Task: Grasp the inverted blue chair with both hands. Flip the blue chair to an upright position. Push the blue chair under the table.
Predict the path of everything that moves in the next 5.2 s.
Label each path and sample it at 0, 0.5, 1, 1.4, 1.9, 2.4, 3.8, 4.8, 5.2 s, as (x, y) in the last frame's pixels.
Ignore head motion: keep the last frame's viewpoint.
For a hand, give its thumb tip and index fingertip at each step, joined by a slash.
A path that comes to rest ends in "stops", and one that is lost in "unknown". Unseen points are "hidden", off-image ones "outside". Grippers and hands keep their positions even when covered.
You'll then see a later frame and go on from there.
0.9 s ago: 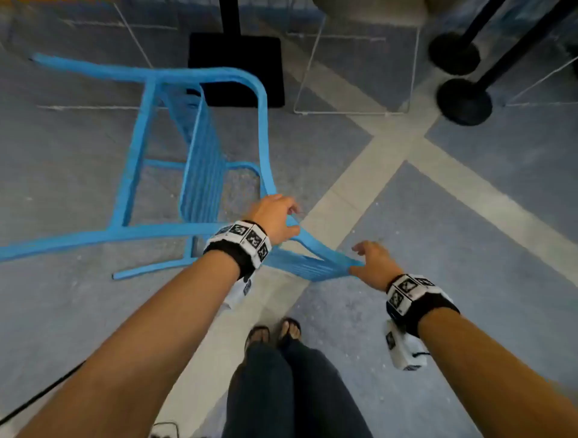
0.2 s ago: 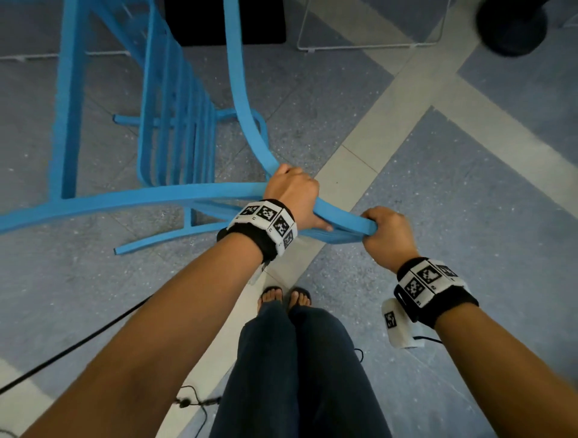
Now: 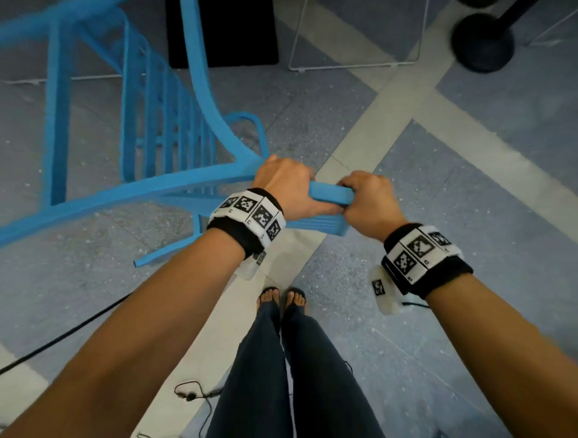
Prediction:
blue slatted chair: (181, 149) (103, 129) (185, 263) (122, 378) (174, 364) (197, 356) outside outside outside
left hand: (342, 208)/(302, 196) (325, 108)/(238, 136) unknown
right hand: (342, 204)/(335, 195) (322, 211)/(343, 212) (374, 238)/(419, 217) (287, 350)/(358, 314) (272, 408)/(306, 408) (385, 365)/(395, 363) outside outside/(272, 7) outside

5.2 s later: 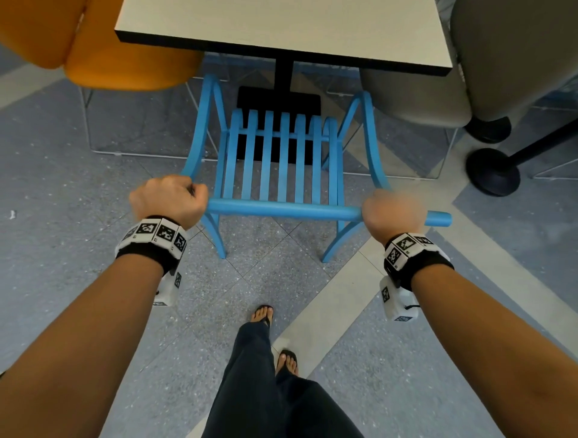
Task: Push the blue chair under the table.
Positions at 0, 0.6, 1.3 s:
blue slatted chair: (282, 174) (281, 173) (280, 190)

